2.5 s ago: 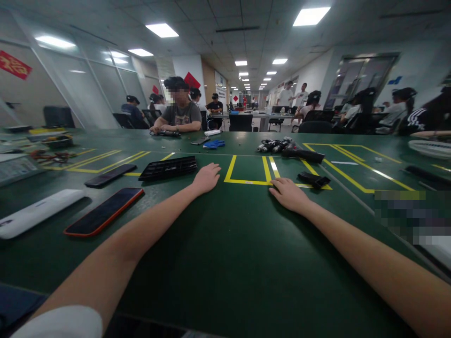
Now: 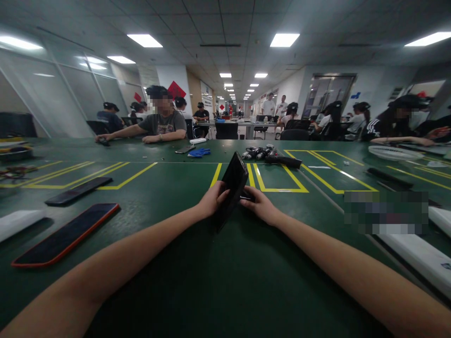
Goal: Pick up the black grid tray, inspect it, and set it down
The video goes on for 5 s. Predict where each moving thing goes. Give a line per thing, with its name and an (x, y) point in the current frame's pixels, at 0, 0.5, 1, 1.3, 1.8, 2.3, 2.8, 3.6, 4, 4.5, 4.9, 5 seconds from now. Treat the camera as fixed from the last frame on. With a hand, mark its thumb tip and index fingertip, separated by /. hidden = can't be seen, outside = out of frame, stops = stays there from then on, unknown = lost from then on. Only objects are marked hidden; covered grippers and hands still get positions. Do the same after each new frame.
black grid tray: (232, 190) (242, 200) (238, 199) (238, 201) (238, 200) (238, 200) (238, 200) (238, 199) (232, 190) (152, 180) stops
small black stapler-like tool: (246, 196) hidden hidden hidden hidden hidden hidden hidden hidden (283, 181) (288, 183) (288, 183)
left hand: (230, 191)/(228, 188) (232, 202)/(231, 195) (200, 193)/(202, 186) (215, 193)/(214, 196) (223, 195)/(219, 198) (223, 201)/(226, 202) (225, 199)/(225, 200) (228, 200)/(225, 195) (221, 194)/(216, 188) (156, 176)/(146, 180) (189, 180)/(195, 174) (198, 184)/(204, 181)
right hand: (240, 202)/(237, 188) (240, 208)/(233, 199) (241, 209)/(230, 207) (240, 208)/(231, 194) (239, 206)/(230, 194) (240, 208)/(232, 203) (240, 208)/(232, 203) (239, 208)/(230, 200) (242, 202)/(235, 193) (281, 183)/(285, 178) (251, 193)/(252, 184) (239, 201)/(238, 195)

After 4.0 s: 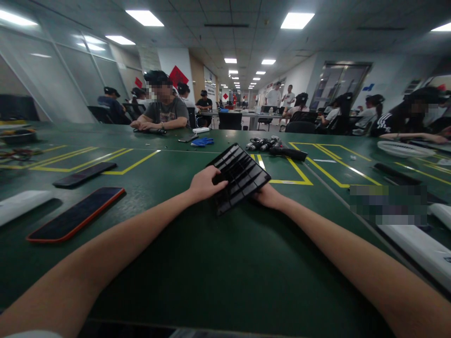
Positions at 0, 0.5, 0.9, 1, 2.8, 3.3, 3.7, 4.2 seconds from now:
black grid tray: (236, 178) (155, 165) (153, 166) (153, 166) (163, 166) (238, 174) (237, 180) (243, 188)
small black stapler-like tool: hidden (288, 172) (294, 174) (294, 174) (288, 173) (257, 179) (251, 186) hidden
left hand: (225, 181)/(220, 176) (159, 162)/(149, 166) (192, 168)/(199, 162) (201, 172)/(207, 169) (160, 167)/(150, 169) (230, 176)/(227, 176) (235, 180)/(234, 180) (232, 186)/(230, 181)
right hand: (246, 191)/(238, 181) (286, 174)/(289, 170) (255, 183)/(256, 173) (243, 189)/(242, 184) (287, 177)/(291, 170) (251, 184)/(250, 175) (244, 195)/(243, 181) (241, 197)/(235, 188)

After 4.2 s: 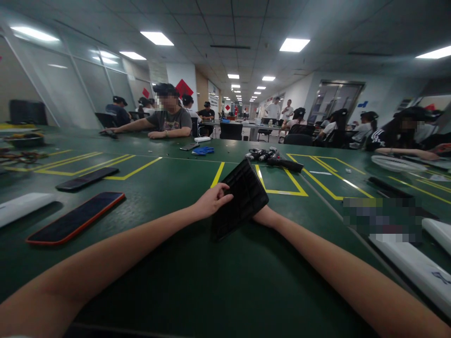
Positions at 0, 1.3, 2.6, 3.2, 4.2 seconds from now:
black grid tray: (239, 197) (240, 197) (240, 197) (239, 197) (162, 172)
left hand: (229, 195)/(227, 189) (227, 193)/(228, 196) (230, 198)/(225, 197) (229, 200)/(225, 196) (164, 168)/(156, 173)
right hand: (237, 206)/(232, 197) (239, 206)/(233, 194) (239, 205)/(233, 191) (239, 206)/(232, 191) (285, 185)/(292, 178)

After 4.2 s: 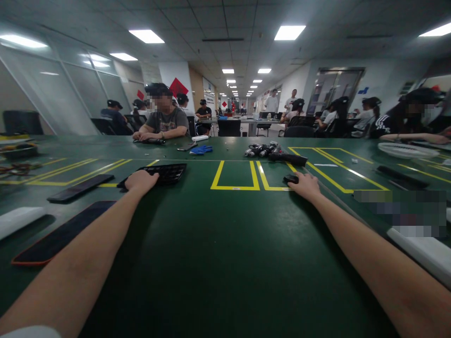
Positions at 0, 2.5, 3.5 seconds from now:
black grid tray: (156, 176) (167, 177) (244, 206)
left hand: (160, 171)/(152, 178) (174, 180)/(165, 182) (233, 211)/(231, 200)
right hand: (290, 181)/(296, 173) (286, 185)/(287, 178) (241, 217)/(232, 204)

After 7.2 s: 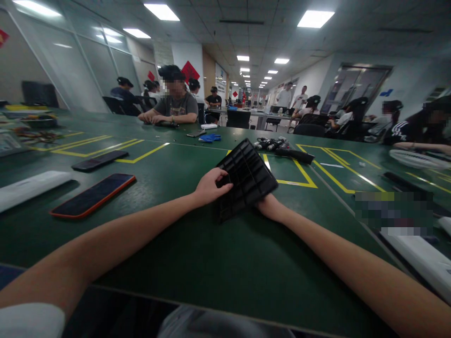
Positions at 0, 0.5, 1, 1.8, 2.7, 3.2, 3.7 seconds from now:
black grid tray: (244, 179) (169, 157) stops
small black stapler-like tool: hidden (246, 190) (296, 173) (310, 181) (300, 179) stops
left hand: (231, 184)/(227, 177) (176, 154)/(166, 162) (202, 170)/(210, 165) (248, 217)/(247, 196) (212, 169)/(210, 168) (177, 131)/(178, 133) (183, 157)/(169, 153)
right hand: (245, 198)/(239, 183) (245, 200)/(238, 178) (293, 176)/(293, 165) (242, 212)/(241, 196) (299, 179)/(301, 175) (299, 179)/(301, 175) (299, 179)/(303, 172)

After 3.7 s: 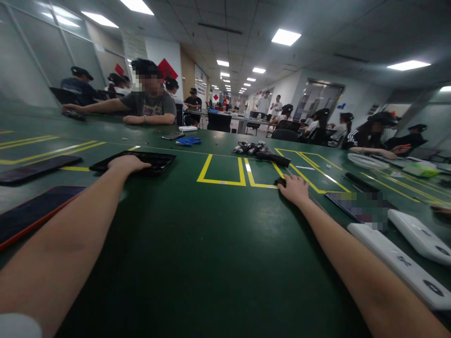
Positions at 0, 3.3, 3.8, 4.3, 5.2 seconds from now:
black grid tray: (137, 162) (227, 207) (220, 189) (142, 167) (141, 168)
left hand: (157, 164)/(138, 159) (208, 194)/(206, 193) (209, 191)/(203, 184) (146, 166)/(134, 167) (230, 242)/(236, 227)

